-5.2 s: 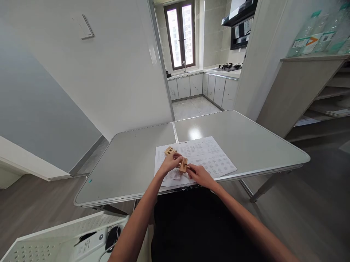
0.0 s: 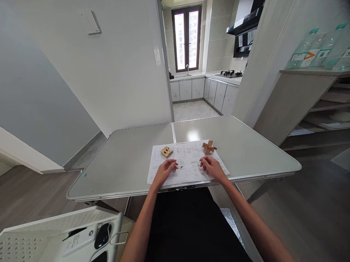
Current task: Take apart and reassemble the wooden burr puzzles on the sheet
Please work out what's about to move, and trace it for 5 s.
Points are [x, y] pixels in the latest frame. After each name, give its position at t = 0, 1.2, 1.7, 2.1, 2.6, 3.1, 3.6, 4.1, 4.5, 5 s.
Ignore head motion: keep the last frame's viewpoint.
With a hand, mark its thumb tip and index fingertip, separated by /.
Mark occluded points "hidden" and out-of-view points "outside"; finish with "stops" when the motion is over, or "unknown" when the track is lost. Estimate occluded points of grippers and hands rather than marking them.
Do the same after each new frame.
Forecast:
light wooden burr puzzle: [166, 151] [168, 152] [168, 157] [175, 161] [187, 167] stops
left hand: [175, 163]/[177, 162] [172, 156]/[172, 151] [172, 160]/[173, 156] [180, 164]/[181, 159] [192, 172]/[193, 165] [191, 175]/[188, 159] [188, 174]/[184, 161] stops
right hand: [200, 158]/[201, 163] [200, 159]/[200, 163] [201, 158]/[200, 163] [201, 158]/[201, 163] [201, 158]/[200, 163] [198, 161]/[198, 164] [190, 170]/[190, 167] [198, 159]/[197, 159] [196, 160]/[195, 161] [192, 165]/[189, 162]

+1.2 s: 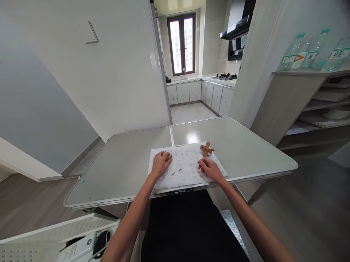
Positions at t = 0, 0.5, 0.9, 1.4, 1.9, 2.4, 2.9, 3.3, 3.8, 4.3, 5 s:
light wooden burr puzzle: [166, 155] [167, 160] [174, 165] [186, 170] [187, 171] [185, 170] stops
left hand: [171, 160]/[171, 154] [171, 163]/[171, 160] [179, 167]/[180, 162] [191, 174]/[192, 167] [190, 178]/[187, 162] [187, 177]/[183, 164] [186, 175]/[181, 164] [186, 175]/[181, 164] [186, 174]/[180, 163] [187, 178]/[183, 162] [188, 178]/[185, 166]
right hand: [198, 161]/[199, 165] [199, 161]/[199, 165] [199, 161]/[199, 165] [199, 161]/[199, 165] [197, 164]/[197, 167] [189, 173]/[189, 169] [197, 162]/[196, 162] [194, 162]/[193, 163] [191, 168]/[188, 165] [189, 173]/[185, 172] [188, 171]/[187, 171]

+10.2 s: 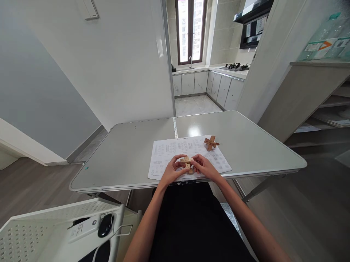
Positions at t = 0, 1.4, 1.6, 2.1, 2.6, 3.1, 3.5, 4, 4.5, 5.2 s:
light wooden burr puzzle: [188, 164] [184, 161] stops
left hand: [190, 169]/[187, 157] [185, 163]/[180, 154] [184, 163]/[180, 154] [185, 163]/[181, 155] [185, 163]/[181, 155] [185, 163]/[181, 155] [186, 163]/[181, 155] [185, 164]/[181, 155] [183, 162]/[177, 153] [186, 165]/[180, 153]
right hand: [191, 161]/[192, 162] [186, 174]/[185, 161] [186, 172]/[186, 160] [204, 151]/[196, 163] [202, 152]/[193, 161] [194, 158]/[192, 159] [193, 160]/[190, 161] [192, 162]/[189, 160] [192, 161]/[189, 164] [190, 162]/[191, 168]

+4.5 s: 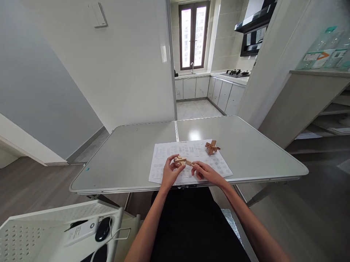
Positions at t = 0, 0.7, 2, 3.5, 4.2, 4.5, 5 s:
light wooden burr puzzle: [182, 162] [184, 163] [186, 168] [187, 166] [188, 167] [190, 168] [203, 154]
left hand: [185, 166]/[179, 156] [188, 169]/[182, 156] [192, 174]/[188, 161] [193, 174]/[188, 159] [192, 175]/[187, 159] [193, 176]/[188, 160] [188, 168]/[185, 160]
right hand: [194, 165]/[191, 167] [191, 165]/[193, 172] [191, 165]/[193, 172] [192, 167]/[189, 164] [194, 164]/[196, 172] [195, 162]/[198, 173] [208, 153]/[205, 158]

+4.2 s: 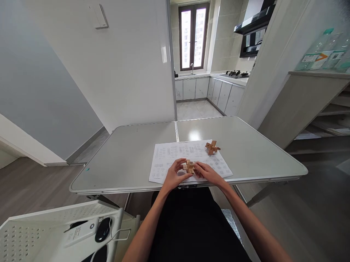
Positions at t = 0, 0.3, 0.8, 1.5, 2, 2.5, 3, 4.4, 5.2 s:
light wooden burr puzzle: [189, 167] [190, 168] [204, 154] [208, 153] stops
left hand: [192, 175]/[187, 160] [193, 176]/[188, 160] [188, 168]/[186, 160] stops
right hand: [194, 164]/[196, 172] [195, 162]/[198, 173] [208, 153]/[206, 159] [208, 153]/[210, 156] [193, 163]/[198, 167] stops

